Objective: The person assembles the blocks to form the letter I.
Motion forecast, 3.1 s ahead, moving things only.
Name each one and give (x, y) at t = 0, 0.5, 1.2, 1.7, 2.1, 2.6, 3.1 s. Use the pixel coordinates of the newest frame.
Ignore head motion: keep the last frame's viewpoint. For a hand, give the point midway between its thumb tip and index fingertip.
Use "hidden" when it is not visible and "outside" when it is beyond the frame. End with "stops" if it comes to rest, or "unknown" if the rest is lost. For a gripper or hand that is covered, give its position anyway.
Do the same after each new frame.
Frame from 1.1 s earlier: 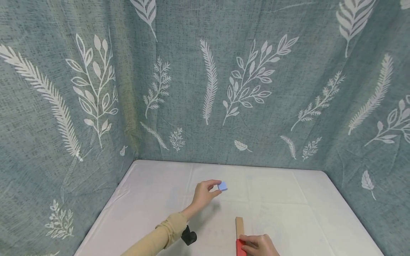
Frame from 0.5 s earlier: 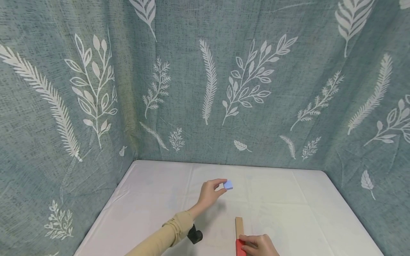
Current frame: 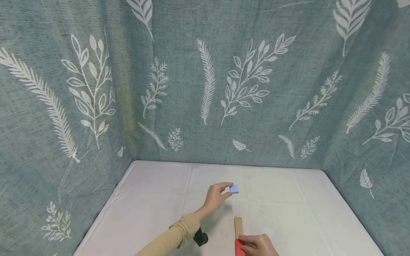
small blue square block: (234, 189) (236, 193) (236, 202) (237, 207) stops
left hand: (224, 187) (226, 190) (227, 199) (228, 203) stops

